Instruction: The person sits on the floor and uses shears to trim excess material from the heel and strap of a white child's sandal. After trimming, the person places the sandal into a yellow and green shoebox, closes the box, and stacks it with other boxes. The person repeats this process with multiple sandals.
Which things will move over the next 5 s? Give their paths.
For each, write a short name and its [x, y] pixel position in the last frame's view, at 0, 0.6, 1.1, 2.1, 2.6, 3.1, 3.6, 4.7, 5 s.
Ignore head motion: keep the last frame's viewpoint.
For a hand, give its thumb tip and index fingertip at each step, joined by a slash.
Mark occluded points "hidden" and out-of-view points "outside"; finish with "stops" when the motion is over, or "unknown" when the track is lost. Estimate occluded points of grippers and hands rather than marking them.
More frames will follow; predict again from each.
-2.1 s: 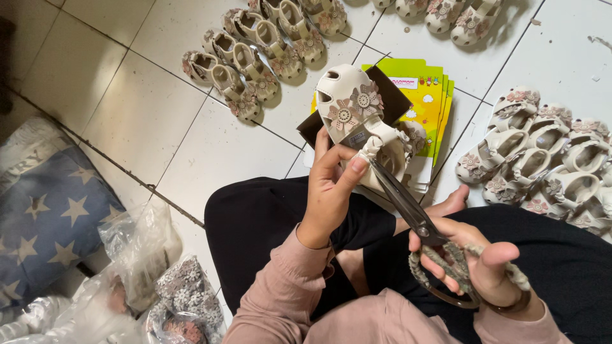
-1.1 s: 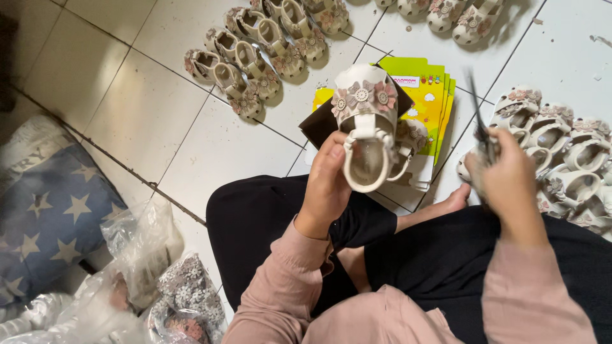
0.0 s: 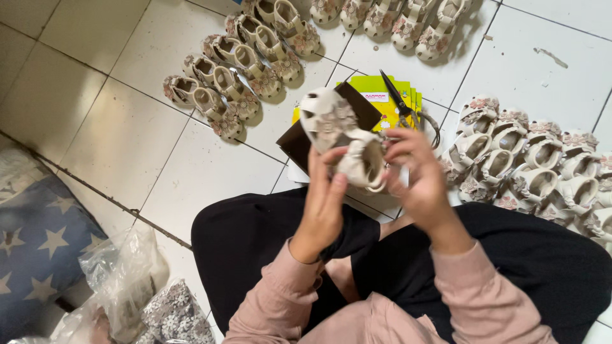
white child's sandal with flowers: [342, 137] [337, 129] [314, 125] [327, 124] stops
white child's sandal with flowers: [376, 160] [376, 160] [376, 160] [361, 184] [352, 173] [396, 149] [311, 140] [330, 145] [330, 145]
left hand: [342, 174]/[345, 150] [311, 163]/[285, 139] [282, 149]/[280, 115] [286, 150]/[281, 112] [285, 152]/[281, 114] [296, 160]/[283, 113] [299, 162]/[282, 110] [295, 150]/[286, 131] [305, 161]/[299, 145]
right hand: [387, 164]/[399, 153] [376, 139]/[373, 128] [343, 124]/[336, 118] [370, 177]/[394, 152] [393, 177]/[380, 157] [437, 140]/[398, 117] [329, 163]/[303, 129] [369, 137]/[369, 121] [363, 164]/[359, 131]

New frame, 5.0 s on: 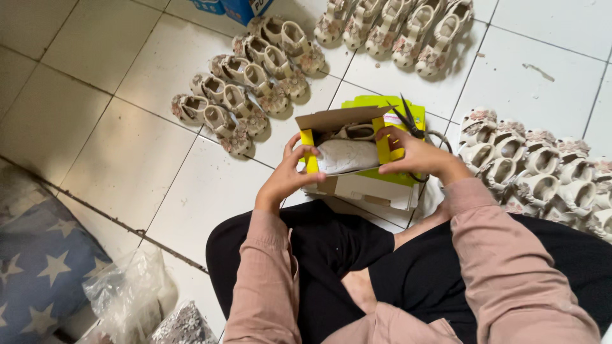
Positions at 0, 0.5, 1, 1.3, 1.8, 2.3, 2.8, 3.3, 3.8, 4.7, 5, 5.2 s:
large black shears with wrapped handles: [414, 132] [414, 132] [414, 132] [414, 132] [414, 132] [414, 132] [414, 132] [414, 132] [414, 132] [449, 124] [492, 106] [409, 142]
yellow and green shoebox: [349, 143] [352, 148] [355, 146] [357, 145] [568, 194] outside outside outside outside hidden hidden hidden
left hand: [321, 173]/[314, 157] [332, 187]/[333, 152] [346, 182]/[337, 145] [335, 176]/[341, 137] [547, 253]/[583, 217] outside outside [606, 248]/outside [314, 184]/[308, 172] [327, 178]/[310, 159] [348, 173]/[339, 150] [387, 193]/[362, 150]
right hand: [379, 174]/[373, 142] [378, 189]/[376, 132] [359, 183]/[343, 135] [360, 176]/[342, 135] [579, 234]/[579, 204] outside outside outside [458, 175]/[458, 165] [479, 142]/[465, 144] [553, 174]/[524, 178] [471, 189]/[451, 193]

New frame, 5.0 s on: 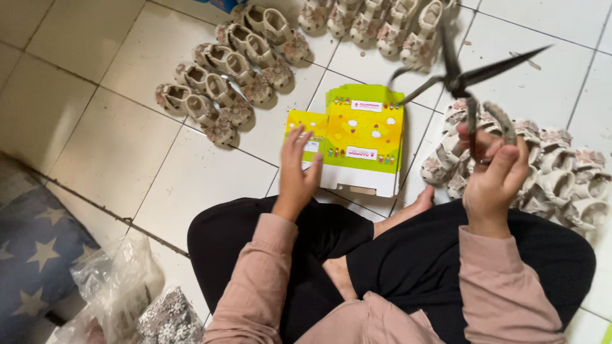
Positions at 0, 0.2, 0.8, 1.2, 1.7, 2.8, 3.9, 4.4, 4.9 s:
large black shears with wrapped handles: [456, 84] [375, 123] [254, 143] [272, 155] stops
yellow and green shoebox: [356, 138] [356, 138] [356, 138] [357, 139] [357, 133] [332, 152] [349, 157] [361, 125] [341, 128]
left hand: [319, 157]/[309, 134] [351, 176]/[330, 133] [273, 161]/[237, 142] [275, 167]/[258, 154] [319, 175]/[287, 144] [321, 156]/[292, 118] [328, 157]/[309, 131] [352, 161]/[327, 106] [176, 143]/[165, 123]
right hand: [512, 152]/[489, 159] [434, 170]/[417, 176] [382, 169]/[390, 145] [388, 166]/[401, 146] [400, 149]/[412, 123] [325, 125]/[321, 113] [367, 153]/[381, 130] [389, 158]/[401, 149] [313, 136]/[322, 139]

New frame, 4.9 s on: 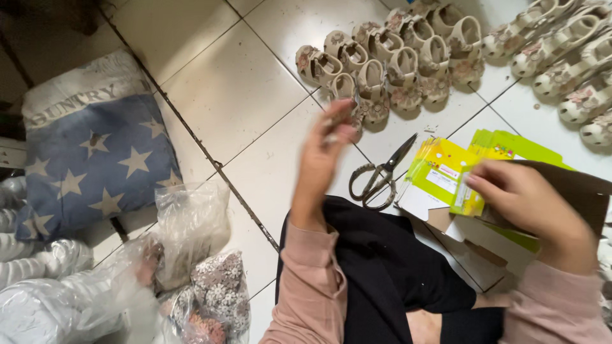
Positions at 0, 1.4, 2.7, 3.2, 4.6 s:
large black shears with wrapped handles: [386, 170] hidden hidden hidden [439, 231]
yellow and green shoebox: [531, 199] [539, 209] stops
white child's sandal with flowers: [344, 100] [394, 163] [383, 126] [376, 122] [365, 130]
white child's sandal with flowers: [373, 92] [456, 138] [441, 197] stops
left hand: [349, 134]/[345, 106] [363, 159]/[420, 138] [362, 134]/[399, 121] [361, 135]/[394, 115] [368, 163]/[373, 120]
right hand: [474, 185]/[477, 190] [483, 221]/[463, 192] [376, 178]/[378, 167] [355, 163]/[377, 133] [500, 269]/[421, 234]

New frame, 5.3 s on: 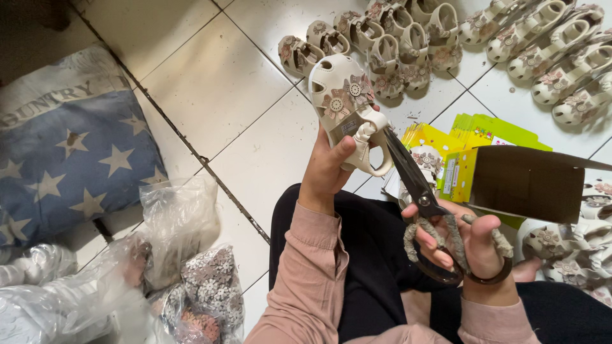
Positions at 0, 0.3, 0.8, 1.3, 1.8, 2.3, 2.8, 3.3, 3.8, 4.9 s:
large black shears with wrapped handles: [425, 203] [425, 203] [426, 211] [410, 218] [411, 219] [421, 269] [407, 286] stops
yellow and green shoebox: [516, 183] [516, 183] [516, 183] [516, 183] [516, 183] [516, 183] [516, 183] [512, 182] [524, 186] [542, 200]
white child's sandal with flowers: [348, 113] [350, 116] [355, 114] [363, 116] [361, 117] [391, 134] outside outside [552, 189] outside
white child's sandal with flowers: [427, 166] [427, 166] [427, 166] [427, 166] [427, 166] [427, 166] [427, 166] [427, 166] [427, 166] [521, 214]
left hand: [351, 140]/[354, 96] [352, 141]/[354, 99] [342, 137]/[370, 103] [362, 138]/[365, 98] [362, 136]/[358, 100] [342, 119]/[404, 112] [506, 236]/[497, 179] [491, 213]/[517, 148] [488, 215]/[530, 150] [505, 223]/[520, 199]
right hand: [497, 222]/[406, 214] [496, 223]/[407, 216] [482, 243]/[405, 217] [441, 262]/[394, 219] [408, 266]/[408, 211] [415, 286]/[425, 259] [503, 257]/[526, 234] outside [516, 204]/[514, 198] [555, 237]/[523, 207]

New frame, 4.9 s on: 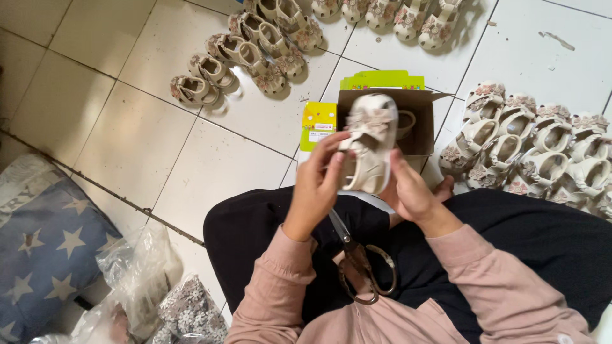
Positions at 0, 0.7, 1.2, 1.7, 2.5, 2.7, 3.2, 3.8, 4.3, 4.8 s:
large black shears with wrapped handles: [350, 245] [350, 245] [349, 241] [428, 221] [404, 219] [405, 218] [435, 224] [372, 201] [368, 192] [368, 192]
white child's sandal with flowers: [369, 143] [390, 137] [355, 133] [340, 141] [362, 163] [359, 166] [362, 172] [336, 143] [465, 132] [385, 137]
left hand: [338, 158]/[341, 133] [364, 165]/[359, 148] [324, 145]/[310, 140] [302, 143]/[285, 130] [343, 159]/[321, 140] [343, 159]/[320, 140] [335, 153]/[319, 140] [323, 155]/[321, 143] [349, 150]/[349, 140] [353, 162]/[356, 101]
right hand: [397, 151]/[374, 137] [418, 144]/[382, 144] [350, 269]/[346, 235] [424, 238]/[414, 225] [459, 214]/[398, 236] [457, 217]/[399, 236] [478, 230]/[422, 234] [379, 213]/[378, 195] [467, 157]/[465, 118] [395, 156]/[382, 126]

